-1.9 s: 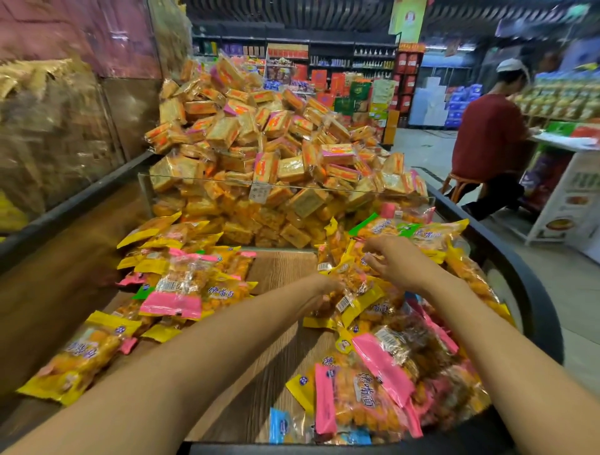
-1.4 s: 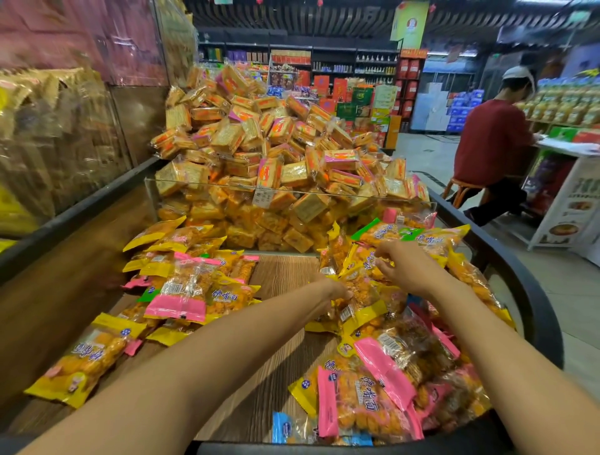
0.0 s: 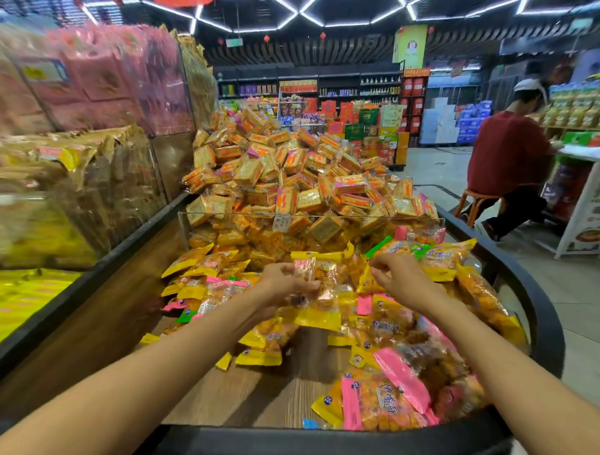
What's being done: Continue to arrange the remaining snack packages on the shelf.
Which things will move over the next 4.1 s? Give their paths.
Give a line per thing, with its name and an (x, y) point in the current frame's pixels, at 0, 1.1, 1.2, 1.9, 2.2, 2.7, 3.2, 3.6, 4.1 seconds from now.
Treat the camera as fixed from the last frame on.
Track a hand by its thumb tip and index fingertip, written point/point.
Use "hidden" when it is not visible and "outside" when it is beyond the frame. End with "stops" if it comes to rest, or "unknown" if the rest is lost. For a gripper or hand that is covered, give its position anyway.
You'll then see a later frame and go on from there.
yellow snack packet: (319, 289) (296, 302) (291, 302) (284, 268) (283, 266) (264, 267) (279, 288) (282, 288) (275, 275)
left hand: (322, 286)/(301, 270) (278, 258)/(283, 271) (273, 259)/(277, 270) (278, 301)/(272, 277) (276, 304)/(269, 279) (256, 239)/(279, 248) (272, 251)/(282, 265) (268, 249)/(265, 269) (255, 242)/(262, 255)
right hand: (371, 269)/(368, 264) (302, 252)/(304, 261) (301, 256)/(301, 265) (302, 302)/(299, 282) (300, 300)/(289, 272) (262, 294)/(262, 262) (298, 248)/(295, 261) (298, 251)/(299, 267) (279, 290)/(292, 264)

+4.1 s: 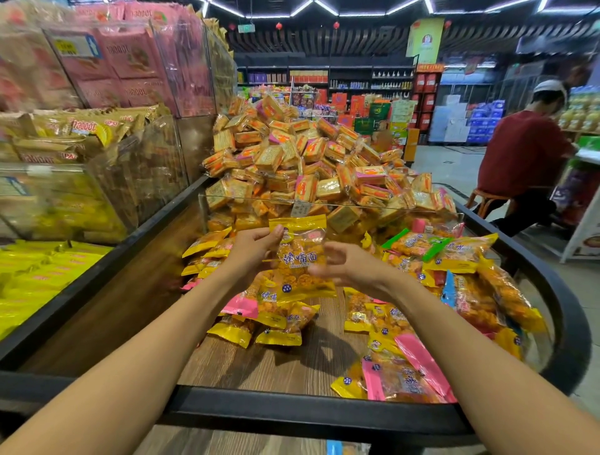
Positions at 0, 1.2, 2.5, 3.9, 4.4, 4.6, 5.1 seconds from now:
yellow snack packet: (302, 258) (270, 245) (271, 306) stops
yellow snack packet: (359, 310) (359, 310) (359, 310) (307, 269) (316, 267) (313, 270) (311, 272)
left hand: (285, 224)/(290, 238) (257, 246)/(249, 235) (319, 257)/(316, 263) (307, 273)/(301, 255) (315, 240)/(310, 245) (298, 232)/(308, 243) (295, 227)/(299, 252)
right hand: (309, 272)/(318, 248) (336, 263)/(336, 246) (385, 258)/(386, 248) (353, 255)/(350, 259) (320, 235)/(317, 251) (320, 234)/(313, 246) (326, 232)/(316, 245)

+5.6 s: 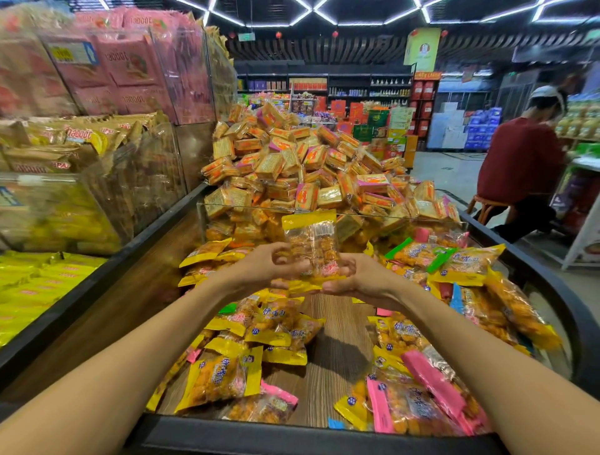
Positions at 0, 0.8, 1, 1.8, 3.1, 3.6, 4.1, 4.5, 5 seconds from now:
yellow snack packet: (312, 250) (297, 260) (314, 265) (315, 286) (297, 263) (185, 312) (179, 318) (174, 323) (174, 323)
pink-edged snack packet: (441, 377) (441, 377) (441, 377) (441, 377) (441, 377) (441, 377) (441, 377) (455, 370) (329, 309)
left hand: (311, 265)/(300, 252) (298, 238)/(306, 252) (305, 247)/(315, 257) (304, 239)/(304, 259) (287, 272)/(280, 252) (171, 321)/(170, 312) (293, 281)/(290, 281) (471, 364)/(453, 356) (339, 296)/(321, 297)
right hand: (324, 291)/(315, 271) (292, 293)/(296, 249) (330, 237)/(333, 235) (331, 240)/(325, 262) (315, 286)/(313, 272) (405, 281)/(403, 269) (434, 281)/(427, 268) (442, 284)/(436, 272) (376, 270)/(374, 261)

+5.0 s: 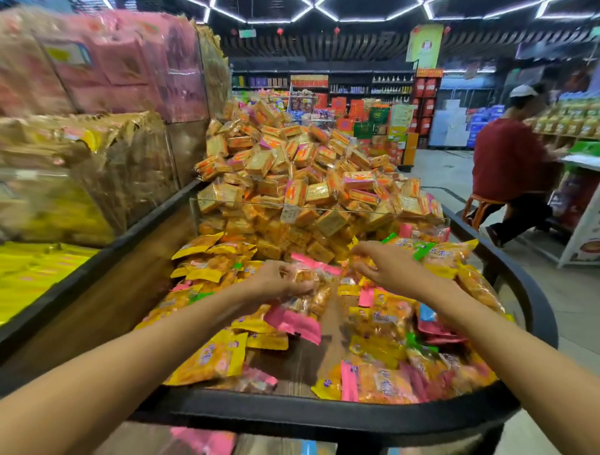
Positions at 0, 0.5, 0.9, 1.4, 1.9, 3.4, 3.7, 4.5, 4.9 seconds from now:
pink-edged snack packet: (304, 296) (286, 285) (285, 283) (286, 282) (285, 256) (283, 271) (282, 261) (235, 295) (239, 299)
left hand: (316, 285)/(298, 286) (294, 249)/(292, 259) (277, 244)/(280, 253) (278, 240)/(280, 250) (284, 247)/(276, 242) (271, 228)/(285, 242) (267, 220)/(278, 241) (229, 292)/(223, 271) (237, 281)/(228, 276)
right hand: (352, 262)/(352, 253) (310, 247)/(309, 255) (300, 248)/(299, 247) (302, 242)/(301, 245) (298, 294)/(294, 265) (301, 239)/(295, 249) (298, 254)/(299, 240) (342, 274)/(342, 270) (390, 279)/(385, 271)

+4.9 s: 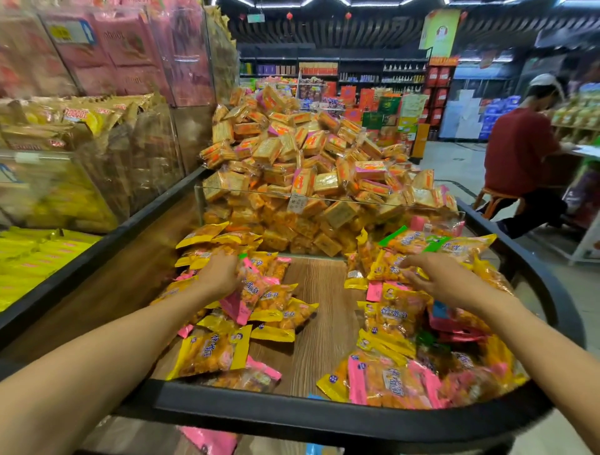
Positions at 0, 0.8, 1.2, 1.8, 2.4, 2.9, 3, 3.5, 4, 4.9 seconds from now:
yellow snack packet: (393, 312) (404, 311) (347, 270) (297, 269) (294, 276) (276, 259) (274, 258) (290, 245) (276, 249) (297, 256)
left hand: (242, 272)/(233, 267) (410, 324)/(381, 308) (350, 270)/(333, 270) (303, 260)/(293, 267) (282, 229)/(286, 246) (258, 219)/(266, 234) (259, 216)/(266, 232) (280, 284)/(272, 244) (284, 231)/(287, 241) (291, 234)/(293, 235)
right hand: (402, 273)/(397, 265) (411, 267)/(407, 261) (407, 263)/(403, 247) (307, 232)/(309, 247) (300, 228)/(301, 247) (283, 295)/(280, 259) (290, 293)/(282, 259) (305, 284)/(294, 253) (274, 287)/(278, 235) (320, 226)/(320, 244)

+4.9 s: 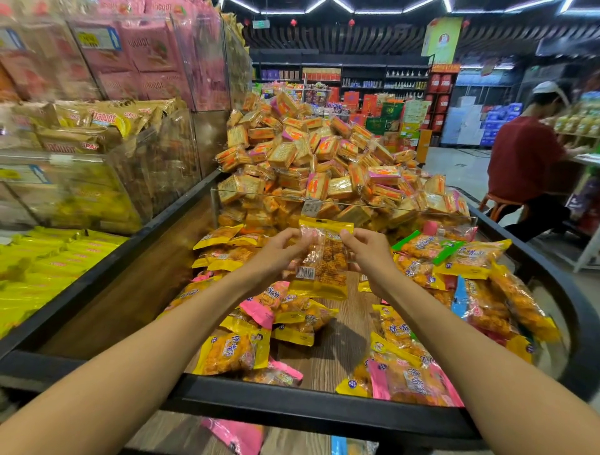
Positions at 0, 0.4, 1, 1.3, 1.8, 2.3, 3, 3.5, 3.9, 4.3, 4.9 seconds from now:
yellow snack packet: (323, 258) (309, 258) (254, 279) (256, 291) (252, 318) stops
yellow snack packet: hidden hidden (393, 349) (393, 349) (393, 349) (398, 347) (307, 284) (327, 283) (324, 279) (311, 258) (325, 242)
left hand: (315, 236)/(315, 238) (303, 248)/(294, 229) (254, 265)/(246, 251) (252, 273)/(246, 270) (386, 341)/(371, 341) (389, 346)/(378, 336) (308, 265)/(292, 263) (323, 253)/(319, 259) (314, 240)/(316, 258) (287, 218)/(292, 237) (316, 250)/(305, 233)
right hand: (342, 229)/(341, 246) (328, 248)/(325, 248) (400, 271)/(396, 266) (424, 270)/(420, 266) (429, 283)/(425, 276) (426, 285)/(424, 282) (334, 255)/(342, 257) (343, 242)/(340, 252) (342, 239)/(340, 250) (323, 291)/(318, 262) (327, 263)/(331, 240)

